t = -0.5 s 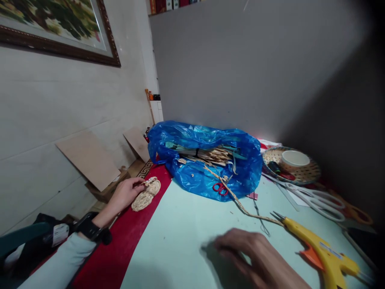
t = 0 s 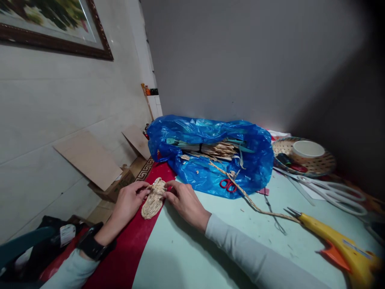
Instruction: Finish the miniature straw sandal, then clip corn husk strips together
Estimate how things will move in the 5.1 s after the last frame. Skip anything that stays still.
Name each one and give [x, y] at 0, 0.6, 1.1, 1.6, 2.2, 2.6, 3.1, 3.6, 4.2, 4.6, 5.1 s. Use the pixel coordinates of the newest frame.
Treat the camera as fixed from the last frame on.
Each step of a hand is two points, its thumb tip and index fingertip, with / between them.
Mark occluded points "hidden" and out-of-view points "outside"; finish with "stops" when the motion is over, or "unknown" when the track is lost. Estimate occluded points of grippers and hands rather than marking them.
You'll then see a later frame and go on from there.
miniature woven straw sandal: [154, 199] [153, 199] [154, 199] [156, 204] [175, 210] [232, 226] [263, 230] [254, 231] [252, 232] [252, 232] [254, 237]
left hand: [152, 189]/[151, 184] [152, 192]/[151, 192] [152, 193]/[151, 193] [150, 196]/[151, 198] [160, 210]/[164, 208] [199, 207]/[204, 206] [234, 218]/[223, 206] [229, 217]/[219, 209] [225, 215]/[217, 207] [218, 209]/[220, 205] [238, 230]/[233, 213]
right hand: [165, 193]/[162, 190] [164, 194]/[165, 198] [164, 195]/[167, 198] [167, 197]/[167, 200] [188, 210]/[186, 212] [237, 222]/[231, 221] [261, 222]/[258, 219] [257, 225]/[253, 223] [257, 225]/[253, 225] [251, 234]/[253, 225] [249, 234]/[251, 232]

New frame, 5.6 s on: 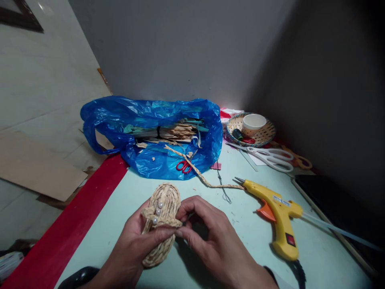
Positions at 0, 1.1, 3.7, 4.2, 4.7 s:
miniature woven straw sandal: [161, 222] [150, 235] [51, 189] outside hidden
left hand: [180, 221]/[171, 192] [180, 227]/[174, 195] [81, 176]/[86, 172] [59, 180]/[70, 174] [128, 199]/[128, 181]
right hand: [178, 226]/[179, 223] [165, 258]/[156, 207] unknown

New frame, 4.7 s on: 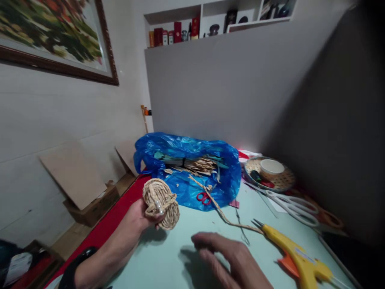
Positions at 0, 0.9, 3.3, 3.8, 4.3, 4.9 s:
miniature woven straw sandal: [161, 204] [205, 223] [133, 197] [142, 190] stops
yellow hot glue gun: [301, 259] [301, 259] [301, 259] [301, 259] [304, 257] [292, 241]
braided straw cord: [221, 214] [221, 214] [221, 214] [221, 214] [221, 214] [217, 200]
left hand: [170, 213]/[168, 199] [194, 217]/[193, 209] [138, 182]/[141, 182] unknown
right hand: [201, 250]/[191, 238] [213, 236]/[215, 247] unknown

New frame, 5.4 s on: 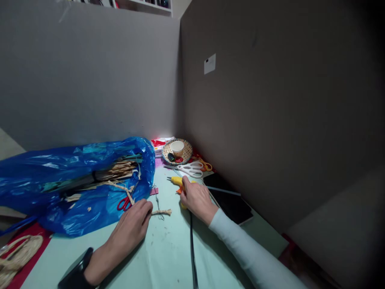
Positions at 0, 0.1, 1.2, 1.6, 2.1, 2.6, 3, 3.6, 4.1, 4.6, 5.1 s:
braided straw cord: [134, 203] [132, 201] [136, 197] [148, 185] [151, 186] [169, 190] [188, 140] hidden hidden hidden hidden
left hand: [154, 214]/[152, 213] [150, 214]/[150, 214] [124, 203]/[135, 200] [125, 194]/[128, 198] [120, 196]/[126, 207] [137, 198]/[142, 209] [135, 177]/[137, 170] [130, 209]/[135, 213] [137, 217]/[139, 219] [123, 206]/[128, 209] [122, 197]/[120, 194]
right hand: [181, 191]/[184, 185] [182, 188]/[185, 181] [167, 196]/[169, 207] [179, 176]/[179, 190] [181, 172]/[183, 184] [183, 191]/[172, 179] [189, 137]/[187, 144] [192, 147]/[193, 145] [223, 202]/[218, 201] [165, 213]/[164, 212] [157, 179]/[156, 182]

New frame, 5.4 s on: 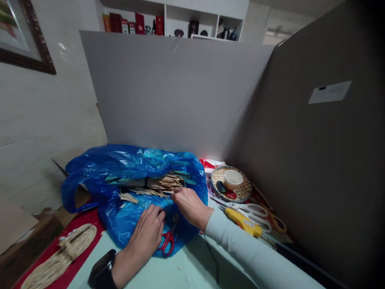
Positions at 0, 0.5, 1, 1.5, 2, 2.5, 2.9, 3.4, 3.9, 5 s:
wide dried corn husk: hidden hidden hidden hidden hidden [170, 176] [178, 178] [189, 180] hidden [217, 284]
left hand: [166, 222]/[166, 216] [158, 205]/[161, 195] [170, 191]/[168, 183] [162, 175]/[163, 166] [161, 167]/[161, 160] [165, 183]/[167, 172] [166, 180]/[167, 169] unknown
right hand: [172, 206]/[174, 201] [166, 185]/[166, 178] [172, 176]/[172, 170] [172, 183]/[173, 177] [174, 183]/[174, 178] [174, 186]/[175, 180] [191, 190]/[192, 187] [207, 188]/[212, 196] unknown

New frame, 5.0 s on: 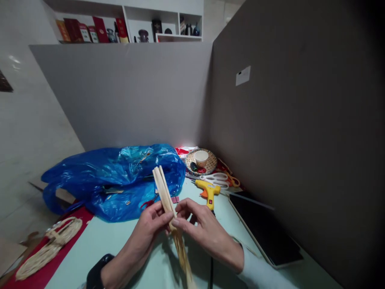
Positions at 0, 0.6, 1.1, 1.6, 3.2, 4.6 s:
wide dried corn husk: [171, 221] [174, 225] [174, 225] [174, 219] [128, 222] [166, 261]
narrow corn husk strip: hidden [195, 265] [195, 265] [195, 265] [159, 175] [151, 198]
left hand: [175, 210]/[175, 206] [176, 211]/[180, 203] [173, 207]/[174, 198] [173, 209]/[171, 198] [125, 210]/[120, 210] [163, 225]/[166, 216]
right hand: [174, 219]/[176, 219] [174, 221]/[180, 225] [178, 217]/[181, 220] [185, 214]/[190, 216] [150, 163]/[143, 165] [163, 238]/[154, 233]

